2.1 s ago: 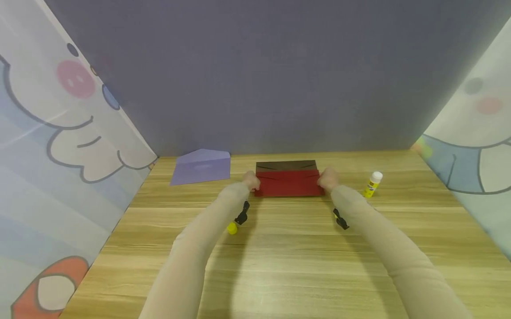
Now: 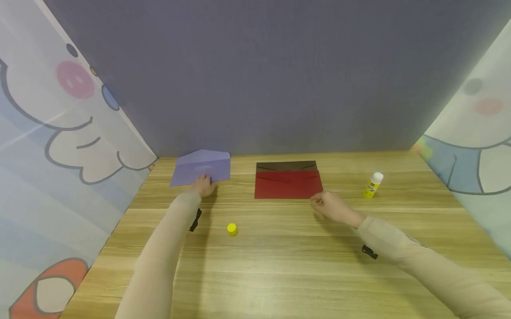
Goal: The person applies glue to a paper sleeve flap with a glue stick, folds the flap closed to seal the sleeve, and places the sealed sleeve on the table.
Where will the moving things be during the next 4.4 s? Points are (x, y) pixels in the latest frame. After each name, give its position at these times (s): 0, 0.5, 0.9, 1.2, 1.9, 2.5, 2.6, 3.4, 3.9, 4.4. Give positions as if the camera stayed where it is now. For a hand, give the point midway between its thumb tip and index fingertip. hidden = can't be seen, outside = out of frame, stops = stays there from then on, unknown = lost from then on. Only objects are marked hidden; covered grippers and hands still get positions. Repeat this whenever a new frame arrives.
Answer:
purple paper envelope: (202, 171) (202, 173) (205, 178) (207, 183) (212, 193) (216, 199) stops
left hand: (209, 180) (210, 185) (213, 192) (214, 197) (218, 213) (220, 216) (216, 210) (183, 202) (178, 202) (175, 207)
right hand: (314, 205) (315, 208) (316, 210) (315, 210) (312, 213) (289, 217) (280, 216) (250, 202) (248, 201) (249, 198)

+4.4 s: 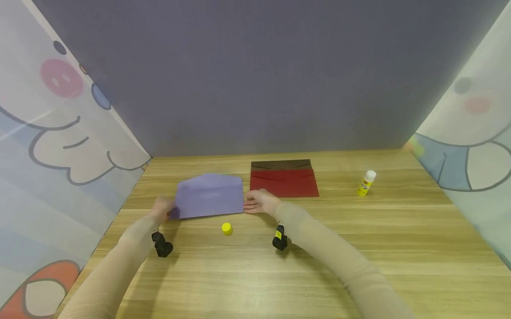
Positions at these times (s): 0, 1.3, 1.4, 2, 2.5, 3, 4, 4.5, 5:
purple paper envelope: (209, 198) (250, 190) (257, 191) (285, 211) (290, 225) (291, 231) stops
left hand: (168, 207) (207, 198) (213, 200) (243, 221) (249, 235) (249, 242) (258, 236) (266, 231) (265, 232)
right hand: (244, 197) (293, 198) (300, 200) (330, 219) (335, 237) (336, 242) (346, 223) (374, 199) (376, 186)

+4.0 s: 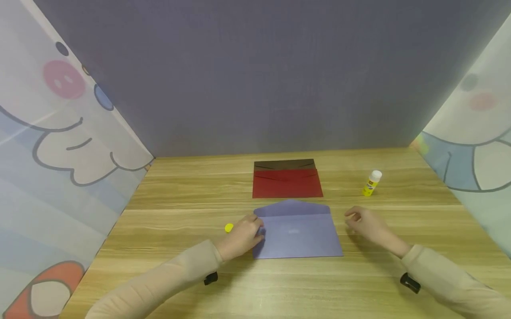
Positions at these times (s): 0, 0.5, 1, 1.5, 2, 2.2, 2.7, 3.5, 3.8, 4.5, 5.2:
yellow and white glue stick: (372, 183) (372, 183) (372, 183) (372, 184) (371, 183) (369, 180) (352, 178) (314, 195) (307, 201) (290, 218) (285, 220)
right hand: (351, 224) (379, 200) (382, 187) (375, 186) (374, 185) (374, 183) (357, 182) (318, 196) (309, 198) (287, 220) (283, 228)

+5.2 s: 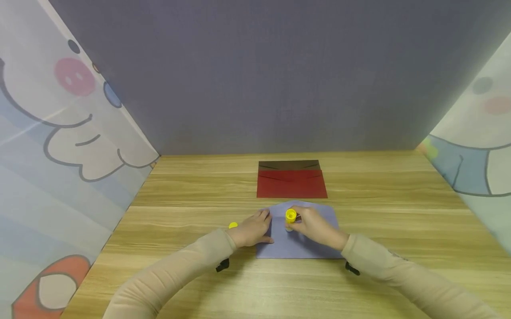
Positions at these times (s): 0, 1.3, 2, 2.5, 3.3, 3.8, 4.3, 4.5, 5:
yellow and white glue stick: (290, 220) (308, 219) (287, 220) (288, 220) (310, 219) (314, 221) (321, 224) stops
right hand: (287, 228) (307, 228) (286, 228) (286, 228) (308, 228) (312, 229) (325, 228) (328, 230) (333, 225)

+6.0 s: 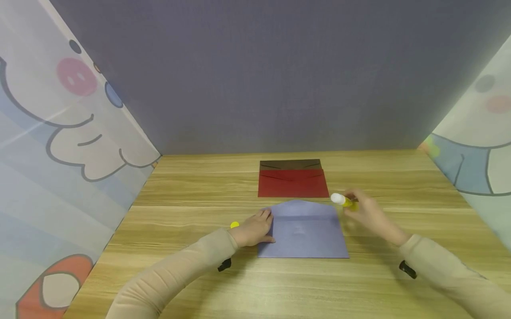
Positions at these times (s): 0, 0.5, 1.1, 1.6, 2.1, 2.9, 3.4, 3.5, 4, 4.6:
yellow and white glue stick: (344, 201) (364, 188) (381, 182) stops
right hand: (349, 206) (371, 188) (386, 181) (388, 181) (386, 182) (396, 185) (381, 187) (374, 189) (338, 209) (325, 223)

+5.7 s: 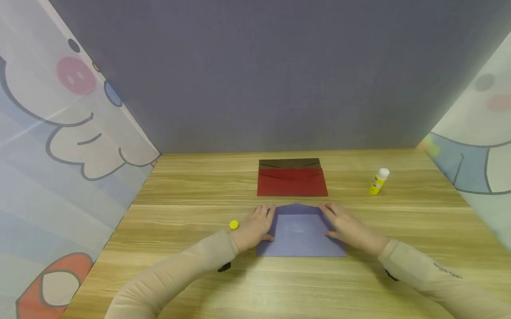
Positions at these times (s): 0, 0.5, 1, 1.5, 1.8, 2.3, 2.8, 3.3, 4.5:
right hand: (325, 223) (324, 229) (324, 232) (319, 232) (301, 236) (290, 243) (304, 242) (312, 241) (309, 244)

